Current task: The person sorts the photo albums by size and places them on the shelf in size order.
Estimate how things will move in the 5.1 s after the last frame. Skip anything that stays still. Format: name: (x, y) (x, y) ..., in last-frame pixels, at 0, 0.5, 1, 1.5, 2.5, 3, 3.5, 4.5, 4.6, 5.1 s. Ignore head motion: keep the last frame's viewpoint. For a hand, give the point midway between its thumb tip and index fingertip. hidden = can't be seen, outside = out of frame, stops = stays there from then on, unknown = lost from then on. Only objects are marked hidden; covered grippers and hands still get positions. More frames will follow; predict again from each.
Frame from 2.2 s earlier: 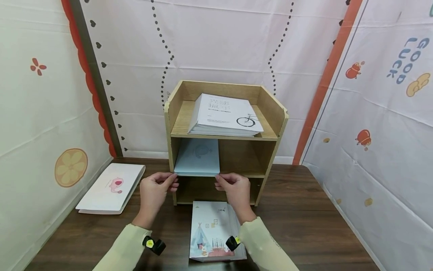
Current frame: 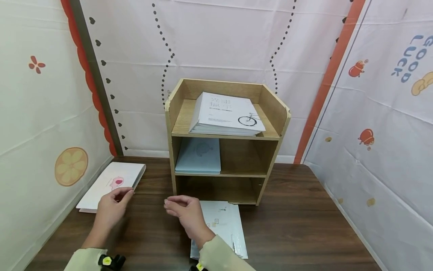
pale pink elephant photo album: (112, 184) (112, 184) (112, 184) (115, 186) (115, 185) (114, 185) (113, 189) (116, 196) (116, 197) (117, 200)
left hand: (129, 190) (101, 191) (88, 192) (87, 195) stops
right hand: (163, 201) (152, 201) (139, 198) (132, 195) (124, 195) (125, 193) (129, 192) (127, 198) (128, 198) (130, 201)

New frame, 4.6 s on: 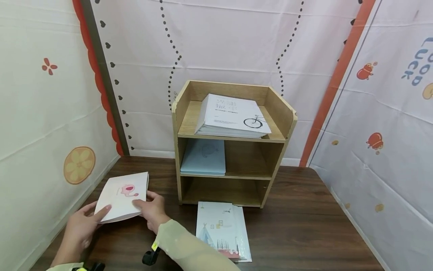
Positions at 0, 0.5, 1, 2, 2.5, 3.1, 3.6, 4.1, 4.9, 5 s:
pale pink elephant photo album: (122, 196) (123, 198) (125, 199) (128, 202) (134, 204) (139, 205) (142, 207) (144, 213) (157, 216) (159, 216)
left hand: (99, 204) (101, 208) (103, 210) (103, 217) (109, 221) (113, 223) (115, 225) (112, 230) (123, 234) (125, 234)
right hand: (134, 198) (135, 201) (138, 201) (145, 206) (151, 209) (160, 212) (163, 213) (166, 222) (179, 226) (181, 226)

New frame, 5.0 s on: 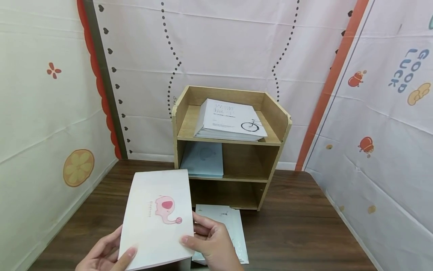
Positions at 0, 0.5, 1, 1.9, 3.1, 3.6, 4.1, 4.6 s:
pale pink elephant photo album: (158, 216) (174, 213) (190, 211) (213, 203) (241, 195) (247, 192) (251, 191) (251, 190)
left hand: (125, 234) (143, 233) (160, 230) (186, 222) (218, 211) (226, 208) (229, 206) (229, 204)
right hand: (181, 225) (196, 224) (212, 222) (235, 219) (263, 211) (270, 209) (273, 207) (273, 204)

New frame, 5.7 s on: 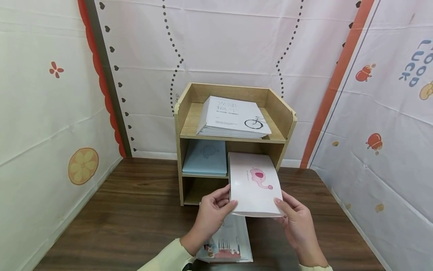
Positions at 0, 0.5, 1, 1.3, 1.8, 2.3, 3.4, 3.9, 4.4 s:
pale pink elephant photo album: (254, 181) (253, 179) (253, 176) (253, 175) (253, 173) (252, 171) (252, 169) stops
left hand: (232, 194) (233, 191) (232, 187) (232, 185) (231, 183) (232, 180) (231, 179) (231, 185) (232, 187)
right hand: (275, 194) (274, 191) (272, 186) (272, 184) (272, 182) (272, 180) (273, 179) (269, 184) (267, 188)

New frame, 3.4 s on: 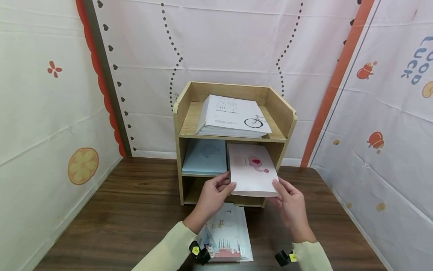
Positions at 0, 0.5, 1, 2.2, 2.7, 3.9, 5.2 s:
pale pink elephant photo album: (252, 168) (252, 167) (252, 167) (251, 163) (251, 161) (250, 158) (249, 156)
right hand: (273, 178) (270, 183) (268, 187) (267, 184) (267, 184) (268, 180) (268, 178)

